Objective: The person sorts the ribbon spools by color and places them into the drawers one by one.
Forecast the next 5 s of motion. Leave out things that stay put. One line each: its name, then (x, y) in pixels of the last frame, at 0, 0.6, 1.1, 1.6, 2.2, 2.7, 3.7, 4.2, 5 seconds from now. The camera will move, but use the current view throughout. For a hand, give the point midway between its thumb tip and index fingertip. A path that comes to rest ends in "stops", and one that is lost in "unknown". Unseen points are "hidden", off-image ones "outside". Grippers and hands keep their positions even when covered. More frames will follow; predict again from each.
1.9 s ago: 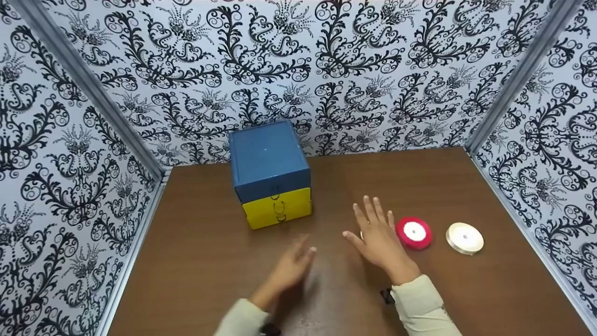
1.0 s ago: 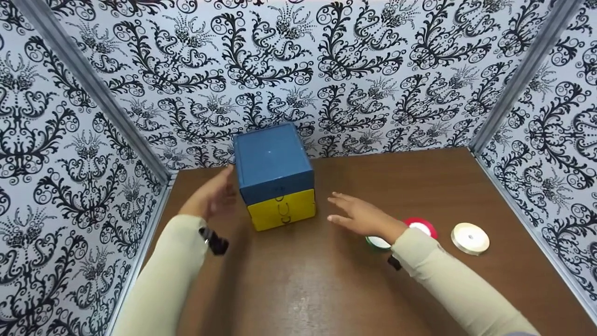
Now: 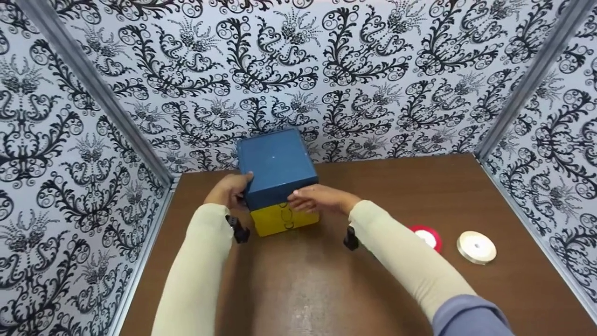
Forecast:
blue drawer: (278, 195) (280, 194) (285, 204) (289, 217) (292, 227) stops
dark green ribbon spool: (384, 243) (384, 243) (384, 243) (384, 243) (384, 243) (384, 243) (379, 231) (354, 197) (291, 206)
right hand: (292, 200) (278, 209) (285, 229) (292, 255) (296, 276) (342, 263) (377, 236) (353, 208) (292, 216)

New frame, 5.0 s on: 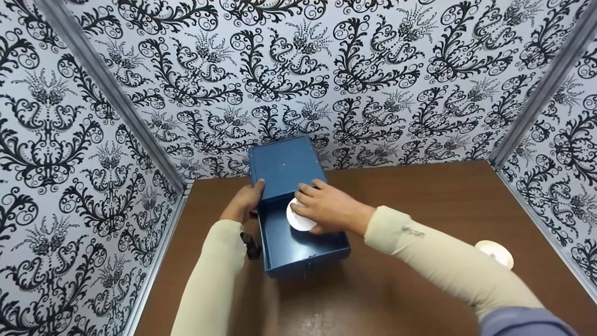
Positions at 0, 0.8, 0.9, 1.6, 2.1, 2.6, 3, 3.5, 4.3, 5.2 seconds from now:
blue drawer: (302, 238) (302, 238) (302, 238) (302, 238) (303, 239) (300, 226) (295, 202) stops
yellow drawer: hidden hidden hidden hidden hidden hidden (281, 220) (281, 220) (296, 215) (302, 241)
right hand: (303, 223) (301, 227) (301, 227) (353, 261) (309, 282) (300, 257) (293, 218) (299, 222) (294, 229) (304, 279)

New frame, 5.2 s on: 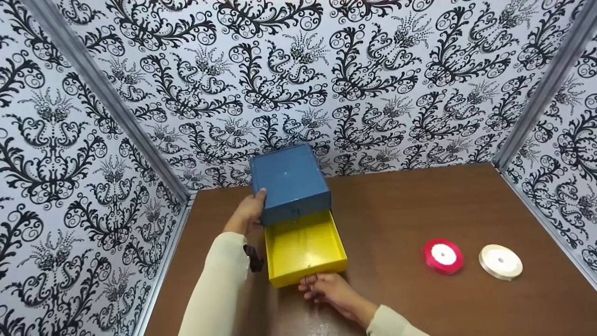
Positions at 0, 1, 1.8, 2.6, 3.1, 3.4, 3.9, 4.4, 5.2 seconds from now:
red ribbon spool: (444, 256) (444, 256) (441, 255) (394, 232) (348, 233) (327, 236) (309, 242) (307, 245) (301, 240)
right hand: (308, 289) (352, 297) (437, 258) (392, 240) (348, 242) (331, 245) (314, 252) (310, 253) (334, 247)

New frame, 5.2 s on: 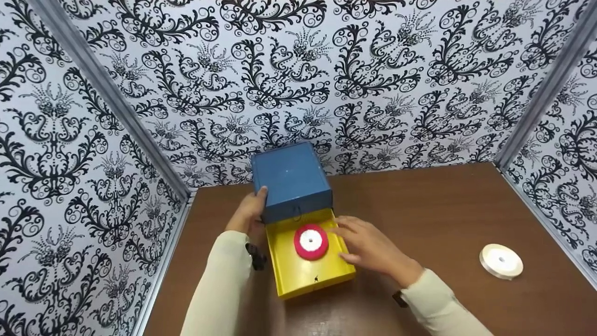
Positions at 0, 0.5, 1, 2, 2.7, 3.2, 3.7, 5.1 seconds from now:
yellow drawer: (310, 260) (310, 260) (310, 260) (303, 233) (299, 222) stops
yellow drawer: hidden hidden hidden hidden (290, 235) (290, 235) (301, 234) (311, 266)
right hand: (336, 245) (356, 289) (318, 300) (306, 255) (301, 235) (310, 243) (303, 248) (321, 309)

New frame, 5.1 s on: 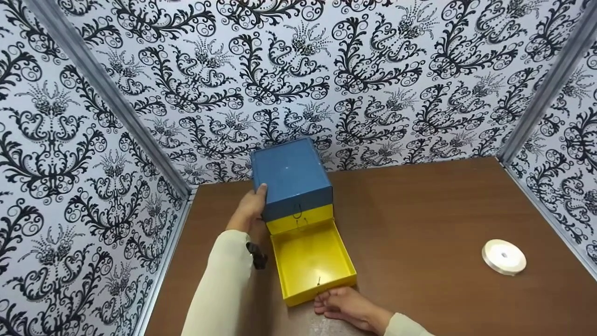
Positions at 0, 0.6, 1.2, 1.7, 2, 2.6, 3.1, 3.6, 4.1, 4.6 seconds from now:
cream ribbon spool: (504, 257) (504, 257) (504, 257) (502, 256) (488, 254) (401, 234) (351, 242) (320, 248) (317, 255) (320, 254)
right hand: (323, 305) (359, 288) (485, 248) (500, 260) (486, 257) (401, 239) (352, 250) (323, 256) (320, 262) (323, 254)

